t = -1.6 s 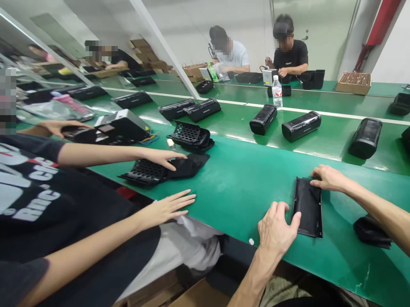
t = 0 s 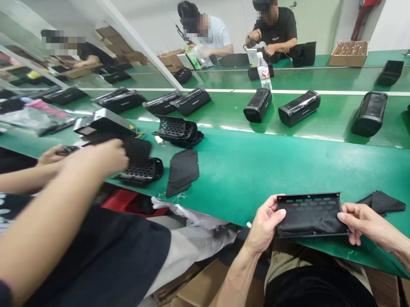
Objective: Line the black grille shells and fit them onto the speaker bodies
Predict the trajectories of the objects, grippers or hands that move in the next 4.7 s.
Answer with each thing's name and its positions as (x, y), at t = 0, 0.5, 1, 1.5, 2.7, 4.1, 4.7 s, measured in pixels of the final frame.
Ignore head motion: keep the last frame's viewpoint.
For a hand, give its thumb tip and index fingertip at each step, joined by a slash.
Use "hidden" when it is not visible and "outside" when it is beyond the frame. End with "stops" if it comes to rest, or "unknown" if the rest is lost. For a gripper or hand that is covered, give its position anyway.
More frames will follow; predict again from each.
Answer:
left hand: (288, 210)/(287, 198) (290, 219)/(286, 194) (289, 226)/(284, 190) (289, 222)/(282, 189) (284, 214)/(280, 189) (283, 207)/(283, 193) (284, 208)/(283, 193)
right hand: (335, 214)/(348, 223) (333, 216)/(344, 224) (335, 219)/(343, 224) (333, 222)/(337, 221) (332, 211)/(337, 224) (333, 211)/(345, 230) (334, 210)/(344, 229)

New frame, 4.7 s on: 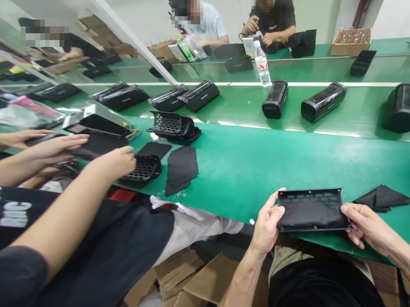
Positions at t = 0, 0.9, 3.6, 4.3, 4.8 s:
black perforated grille shell: (312, 211) (314, 215) (287, 237) (281, 245) (280, 231)
black speaker body: (398, 107) (398, 107) outside outside (257, 297)
left hand: (287, 205)/(286, 189) (282, 216)/(284, 194) (273, 238)/(299, 198) (270, 252)/(298, 204) (270, 243)/(287, 180)
right hand: (338, 205)/(348, 224) (344, 203)/(346, 223) (320, 245)/(309, 166) (310, 241)/(300, 174) (320, 243)/(311, 167)

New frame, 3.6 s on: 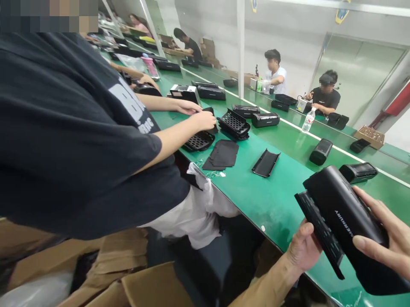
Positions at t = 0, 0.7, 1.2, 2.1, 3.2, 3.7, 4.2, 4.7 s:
black perforated grille shell: (318, 234) (320, 232) (320, 222) (353, 193) (349, 200) (347, 207) (339, 223) (335, 226)
black speaker body: (352, 223) (334, 233) (336, 223) (359, 213) (363, 216) (353, 222) (346, 226) (341, 228)
left hand: (313, 225)/(330, 212) (315, 229)/(333, 213) (319, 222)/(327, 195) (317, 207)/(319, 166) (329, 218)/(321, 179) (319, 213)/(314, 185) (319, 206)/(312, 188) (317, 206)/(314, 193)
right hand: (353, 234)/(349, 189) (340, 237)/(339, 193) (348, 239)/(349, 191) (386, 248)/(392, 208) (392, 250)/(384, 211) (377, 237)/(374, 213) unknown

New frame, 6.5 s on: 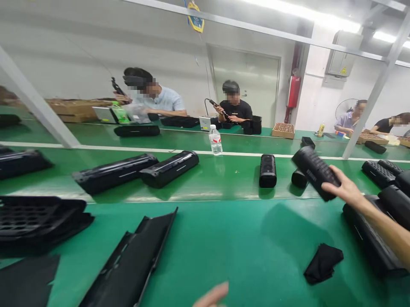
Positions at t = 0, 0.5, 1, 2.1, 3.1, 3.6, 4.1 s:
black perforated grille shell: (316, 168) hidden hidden (340, 164) stops
black speaker body: (315, 174) hidden hidden (340, 166) stops
lined black grille shell: (131, 266) (131, 266) (131, 266) (159, 267) (236, 237) (250, 231) (252, 230)

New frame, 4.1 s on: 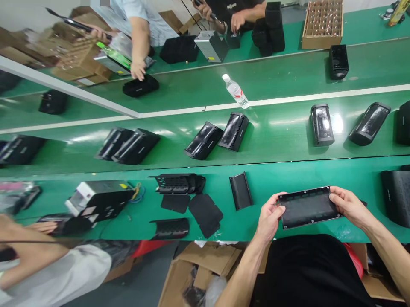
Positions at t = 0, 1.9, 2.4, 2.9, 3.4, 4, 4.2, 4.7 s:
black speaker body: (370, 124) (374, 120) (375, 147) (378, 198) (352, 199) (341, 204) (316, 210) (289, 210)
lined black grille shell: (309, 207) hidden (285, 193) (273, 210) (266, 215) (274, 211) (280, 205) (272, 212)
right hand: (328, 194)/(325, 196) (374, 108)/(376, 110) unknown

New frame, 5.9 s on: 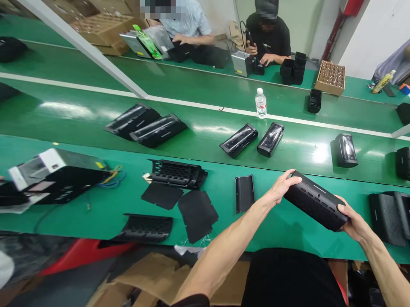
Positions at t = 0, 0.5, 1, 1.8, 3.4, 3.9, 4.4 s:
black speaker body: (315, 200) (330, 200) (319, 210) (317, 201) (334, 144) stops
black speaker body: (346, 150) (346, 150) (346, 150) (346, 150) hidden hidden (348, 202)
lined black grille shell: (313, 208) (330, 200) (318, 221) (317, 209) (335, 141) stops
lined black grille shell: (245, 194) (245, 194) (245, 194) (245, 194) (281, 195) (291, 199) (293, 201)
left hand: (300, 178)/(298, 170) (305, 197)/(302, 199) (301, 209)/(295, 189) (301, 197)/(295, 187) (274, 176)/(283, 183) (280, 181)/(299, 188) (275, 186)/(299, 191)
right hand: (341, 202)/(333, 196) (328, 204)/(330, 190) (334, 231)/(341, 200) (333, 212)/(331, 200) unknown

